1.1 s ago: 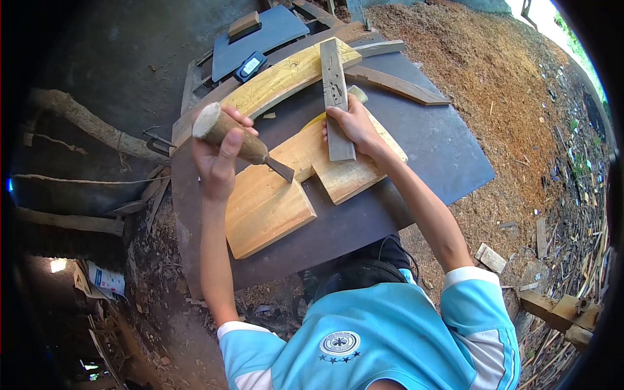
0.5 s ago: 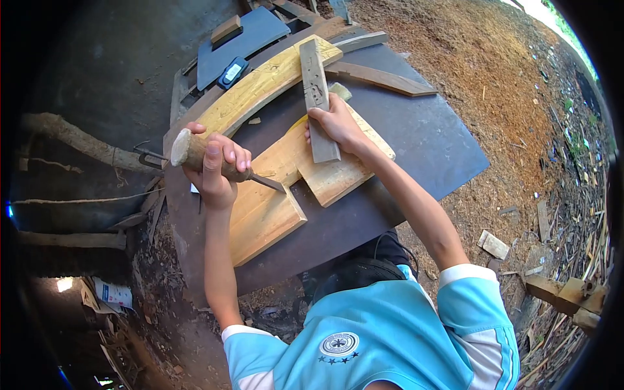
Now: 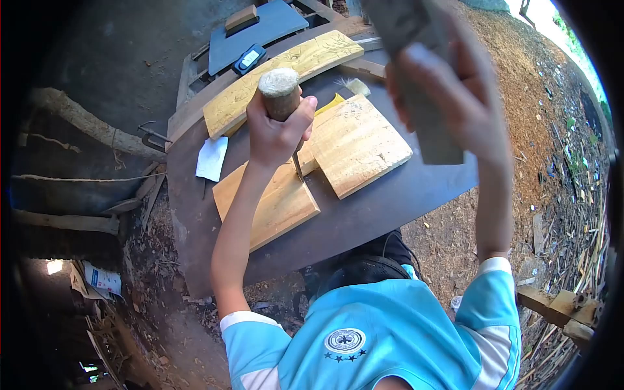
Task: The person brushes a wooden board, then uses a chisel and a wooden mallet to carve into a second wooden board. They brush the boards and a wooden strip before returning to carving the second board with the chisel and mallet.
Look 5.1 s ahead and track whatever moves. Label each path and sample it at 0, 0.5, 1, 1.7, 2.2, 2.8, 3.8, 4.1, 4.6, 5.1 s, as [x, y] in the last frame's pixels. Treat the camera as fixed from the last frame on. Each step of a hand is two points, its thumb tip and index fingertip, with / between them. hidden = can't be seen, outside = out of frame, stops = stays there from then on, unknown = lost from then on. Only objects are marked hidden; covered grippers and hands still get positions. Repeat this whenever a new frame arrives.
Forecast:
wooden-handled chisel: [288, 125] [282, 124] [276, 124] [276, 132] [277, 133] [272, 130] [213, 177] [213, 157] [255, 144] [257, 158]
flat dark wooden bar (mallet): [421, 58] [471, 45] [401, 35] [364, 15] [333, 21] hidden [341, 68] [352, 87] [351, 88] [348, 91]
left hand: [312, 101]/[298, 93] [303, 105]/[292, 101] [296, 98]/[285, 97] [298, 114]/[286, 111] [297, 115]/[287, 109] [291, 114]/[282, 113] [215, 169]/[204, 152] [177, 180]/[216, 139] [217, 166]/[272, 130] [258, 177]/[281, 141]
right hand: [406, 50]/[394, 9] [445, 40]/[418, 6] [399, 88]/[382, 51] [412, 65]/[390, 1] [390, 81]/[388, 61] unknown

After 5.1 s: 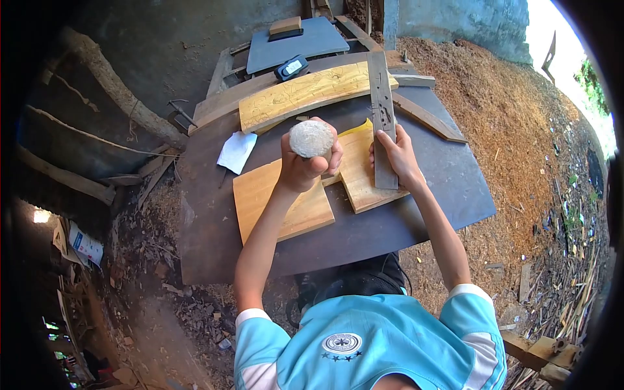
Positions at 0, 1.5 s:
flat dark wooden bar (mallet): [383, 118] [572, 102]
left hand: [319, 167]/[333, 145] [345, 150]/[338, 144]
right hand: [379, 131]/[380, 132] [537, 132]/[535, 97]

